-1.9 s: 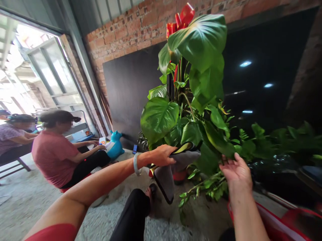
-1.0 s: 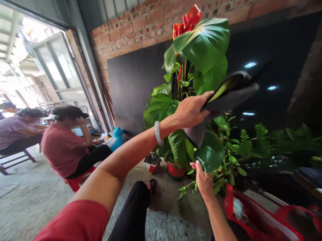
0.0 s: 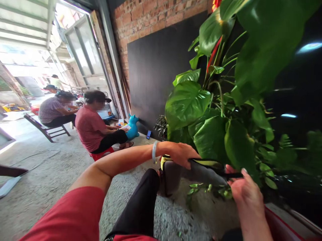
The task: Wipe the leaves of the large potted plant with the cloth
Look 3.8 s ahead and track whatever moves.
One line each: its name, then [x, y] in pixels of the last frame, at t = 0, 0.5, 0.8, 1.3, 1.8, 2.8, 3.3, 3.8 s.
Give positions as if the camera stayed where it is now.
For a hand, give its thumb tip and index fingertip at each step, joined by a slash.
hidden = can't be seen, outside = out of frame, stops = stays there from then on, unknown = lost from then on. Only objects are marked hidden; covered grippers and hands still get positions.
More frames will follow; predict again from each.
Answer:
grey and yellow cleaning cloth: [194, 173] [210, 117] [179, 167] [184, 129] [186, 128] [253, 133] [246, 135] hidden
left hand: [189, 170]/[197, 169] [195, 129]/[198, 116] [180, 165]/[182, 161] [181, 128]/[179, 124] [180, 130]/[182, 124] [242, 138]/[241, 131] [233, 142]/[231, 136] unknown

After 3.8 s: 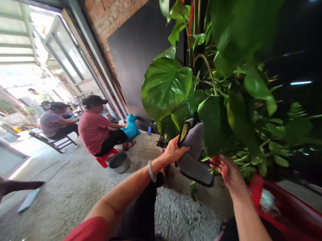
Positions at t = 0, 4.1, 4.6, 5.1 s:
grey and yellow cleaning cloth: hidden [223, 167] [227, 166] [266, 116]
right hand: [219, 155]/[216, 155] [238, 173]/[241, 173] [237, 170]/[240, 171] [234, 165]/[238, 166]

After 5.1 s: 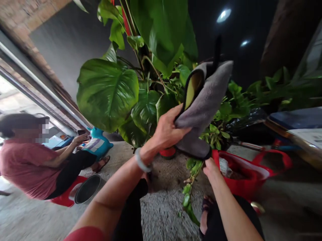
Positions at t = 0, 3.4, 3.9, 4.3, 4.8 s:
grey and yellow cleaning cloth: [201, 107] [183, 159] [185, 161] [176, 120] [165, 163]
left hand: [187, 132]/[189, 117] [176, 169]/[179, 155] [177, 170]/[180, 155] [163, 145]/[163, 124] [161, 168]/[164, 154]

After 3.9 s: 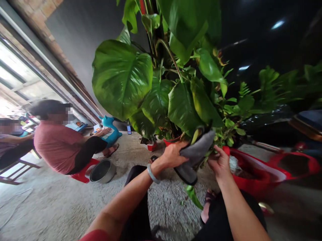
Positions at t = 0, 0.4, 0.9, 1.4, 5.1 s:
grey and yellow cleaning cloth: [194, 154] [191, 110] [173, 155] [179, 164] [170, 155]
left hand: [186, 162]/[189, 148] [175, 136]/[176, 114] [169, 158]/[172, 145] [162, 168]/[171, 154] [164, 154]/[172, 146]
right hand: [212, 146]/[212, 145] [211, 145]/[214, 144] [208, 146]/[211, 144] [204, 147]/[208, 146] [190, 136]/[189, 136]

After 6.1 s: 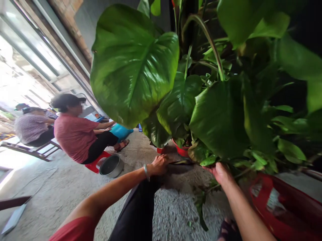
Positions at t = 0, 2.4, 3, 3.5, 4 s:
grey and yellow cleaning cloth: hidden [310, 171] [284, 131] [191, 167] [175, 194]
right hand: [210, 160]/[210, 154] [226, 155]/[222, 152] [219, 165]/[221, 164] [225, 162]/[228, 164] [222, 167]/[221, 167]

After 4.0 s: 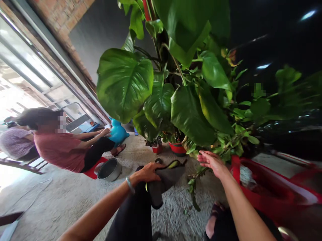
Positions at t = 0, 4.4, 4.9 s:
grey and yellow cleaning cloth: [165, 178] [160, 118] [187, 101]
left hand: [160, 179]/[166, 168] [154, 141]/[158, 141] [156, 146]/[160, 146]
right hand: [200, 152]/[200, 153] [158, 131]/[169, 128] [183, 119]/[199, 116]

